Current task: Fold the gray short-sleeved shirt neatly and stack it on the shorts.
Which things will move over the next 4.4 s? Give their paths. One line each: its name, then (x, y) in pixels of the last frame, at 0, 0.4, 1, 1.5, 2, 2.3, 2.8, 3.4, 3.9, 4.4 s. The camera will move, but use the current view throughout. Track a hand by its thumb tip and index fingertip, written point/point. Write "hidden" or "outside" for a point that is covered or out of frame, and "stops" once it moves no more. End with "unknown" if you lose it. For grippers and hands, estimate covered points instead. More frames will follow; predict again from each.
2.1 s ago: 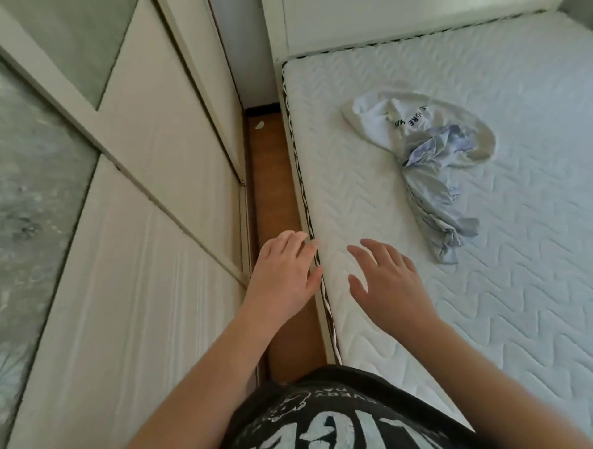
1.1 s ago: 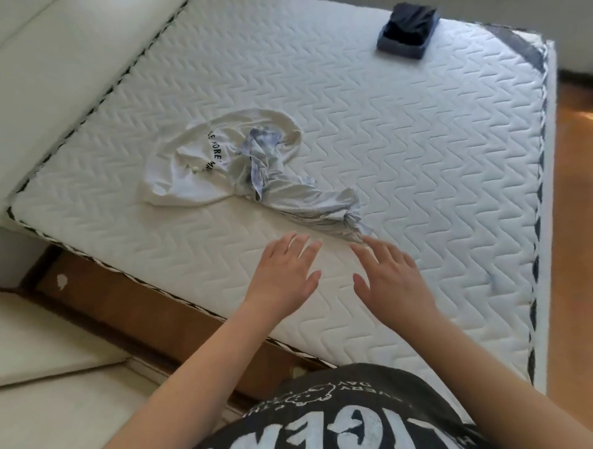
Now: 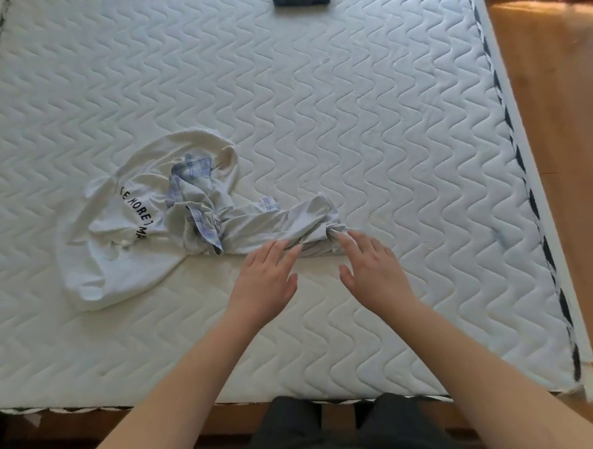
gray short-sleeved shirt with plaid collar: (248, 222) (248, 222) (251, 230) (276, 269) (294, 275) (274, 263) (290, 253) (324, 308) (318, 308) (301, 312)
left hand: (291, 278)/(293, 249) (311, 256)/(311, 234) (312, 248)/(311, 233) (325, 307)/(317, 296) (257, 290)/(246, 260) (165, 248)/(166, 233) (99, 205)/(99, 147) (222, 285)/(220, 276) (220, 314)/(223, 303) (160, 302)/(177, 293)
right hand: (343, 265)/(340, 232) (345, 255)/(340, 226) (346, 245)/(344, 240) (361, 295)/(353, 290) (406, 260)/(406, 270) (458, 232)/(454, 232) outside/(588, 159) (449, 297)/(444, 281) (438, 295)/(440, 303) (448, 299)/(468, 331)

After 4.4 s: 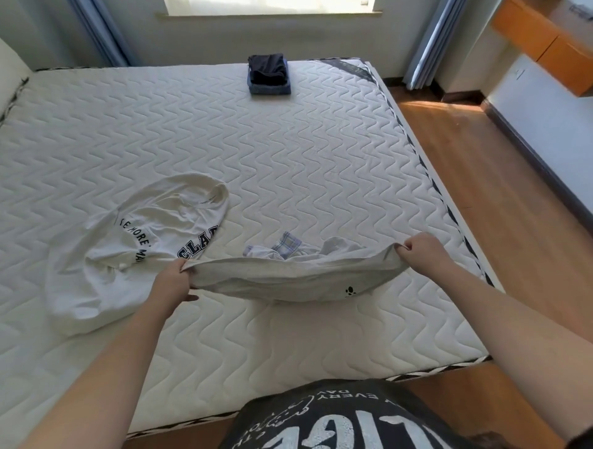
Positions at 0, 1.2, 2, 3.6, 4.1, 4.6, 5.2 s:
gray short-sleeved shirt with plaid collar: (298, 275) (329, 277) (325, 273) (314, 230) (320, 61) (318, 183) (318, 269)
left hand: (184, 275)/(197, 269) (250, 288)/(246, 289) (209, 280)/(219, 282) (230, 158)/(232, 161) outside (231, 204)/(234, 210) (243, 368)/(242, 375)
right hand: (398, 245)/(413, 259) (428, 248)/(427, 251) (453, 248)/(442, 252) (409, 132)/(412, 128) outside (439, 189)/(436, 189) (431, 343)/(438, 350)

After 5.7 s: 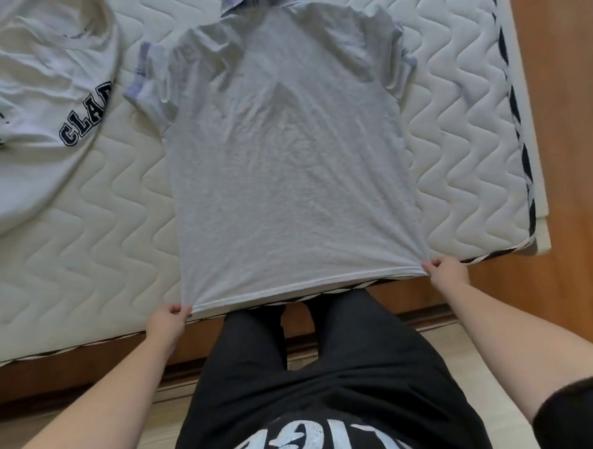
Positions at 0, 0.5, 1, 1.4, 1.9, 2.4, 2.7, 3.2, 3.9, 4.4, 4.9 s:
gray short-sleeved shirt with plaid collar: (289, 157) (288, 163) (284, 166) (284, 166) (304, 152) (309, 137) (318, 114) (314, 114) (314, 113) (318, 108) (317, 109)
left hand: (191, 306)/(187, 312) (194, 290)/(184, 288) (285, 174)/(282, 156) (327, 88)/(324, 62) (341, 74)/(341, 48) (340, 77)/(344, 50) (341, 77)/(343, 51) (338, 75)/(333, 45) stops
right hand: (422, 262)/(428, 267) (423, 257)/(428, 246) (383, 172)/(399, 159) (396, 99)/(412, 95) (399, 65)/(400, 70) (433, 79)/(443, 70) (347, 16)/(350, 7) (372, 35)/(379, 33) (336, 24)/(346, 19) (409, 50)/(420, 55) (438, 65)/(440, 88)

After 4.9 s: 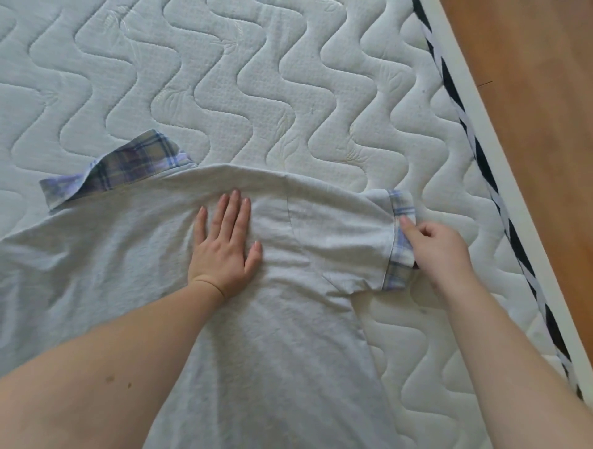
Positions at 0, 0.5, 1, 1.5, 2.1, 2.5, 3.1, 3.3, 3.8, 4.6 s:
gray short-sleeved shirt with plaid collar: (222, 319) (219, 317) (215, 327) (213, 324) (215, 320) (220, 320) (223, 322) (221, 323) (227, 321) (150, 345)
left hand: (256, 240)/(244, 199) (256, 241)/(244, 199) (257, 240)/(245, 198) (256, 241)/(244, 198) (257, 241)/(243, 199) (257, 242)/(244, 200) (258, 243)/(245, 199) (258, 242)/(244, 200) (259, 239)/(244, 198) outside
right hand: (399, 215)/(409, 246) (396, 173)/(392, 179) (379, 270)/(390, 282) (397, 271)/(403, 293) (363, 179)/(379, 184) (319, 188)/(333, 179) (247, 160)/(265, 162) (248, 156)/(266, 159) (256, 204)/(245, 182) (57, 268)/(58, 221)

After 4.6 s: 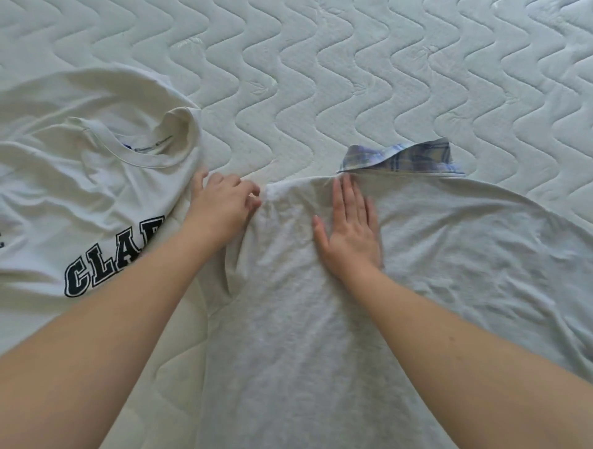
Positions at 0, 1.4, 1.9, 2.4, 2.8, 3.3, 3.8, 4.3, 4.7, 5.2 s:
gray short-sleeved shirt with plaid collar: (357, 319) (350, 301) (356, 312) (352, 312) (349, 308) (350, 309) (353, 312) (355, 311) (355, 321) (358, 357)
left hand: (260, 194)/(255, 189) (269, 191)/(277, 187) (325, 182)/(318, 184) (347, 171)/(335, 173) (347, 148)/(345, 150) (313, 186)/(301, 189) (276, 180)/(284, 177) (238, 221)/(221, 218) (184, 242)/(168, 234) (176, 266)/(166, 260)
right hand: (319, 217)/(342, 181) (321, 218)/(343, 187) (330, 216)/(334, 197) (330, 216)/(337, 192) (327, 216)/(332, 189) (319, 220)/(329, 189) (322, 219)/(332, 189) (322, 219)/(332, 190) (320, 218)/(332, 187) (270, 264)/(274, 223)

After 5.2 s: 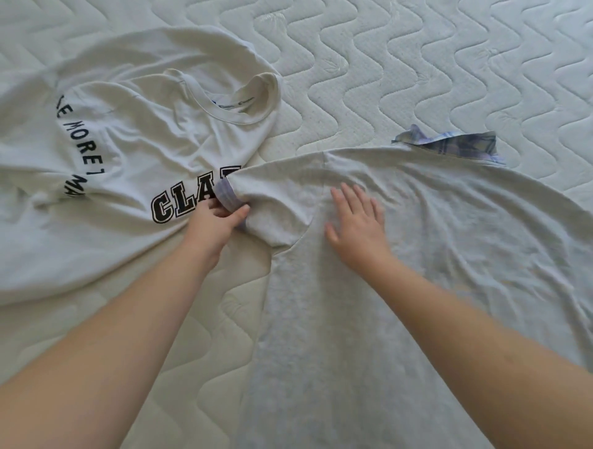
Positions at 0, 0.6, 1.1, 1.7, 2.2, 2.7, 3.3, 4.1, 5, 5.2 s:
gray short-sleeved shirt with plaid collar: (394, 310) (399, 295) (404, 296) (395, 284) (395, 284) (396, 292) (406, 289) (432, 298) (454, 307) (455, 306)
left hand: (249, 209)/(237, 205) (258, 238)/(250, 237) (235, 236)/(215, 226) (294, 220)/(286, 190) (294, 228)/(287, 193) (235, 223)/(214, 230) (291, 202)/(282, 200) (354, 176)/(384, 156) (383, 163)/(373, 154) (383, 160)/(374, 144)
right hand: (329, 220)/(337, 185) (304, 232)/(309, 202) (299, 229)/(303, 204) (317, 183)/(326, 155) (362, 172)/(380, 147) (355, 198)/(375, 171) (374, 185)/(384, 163) (407, 243)/(418, 244) (458, 212)/(462, 197) (458, 211)/(460, 197)

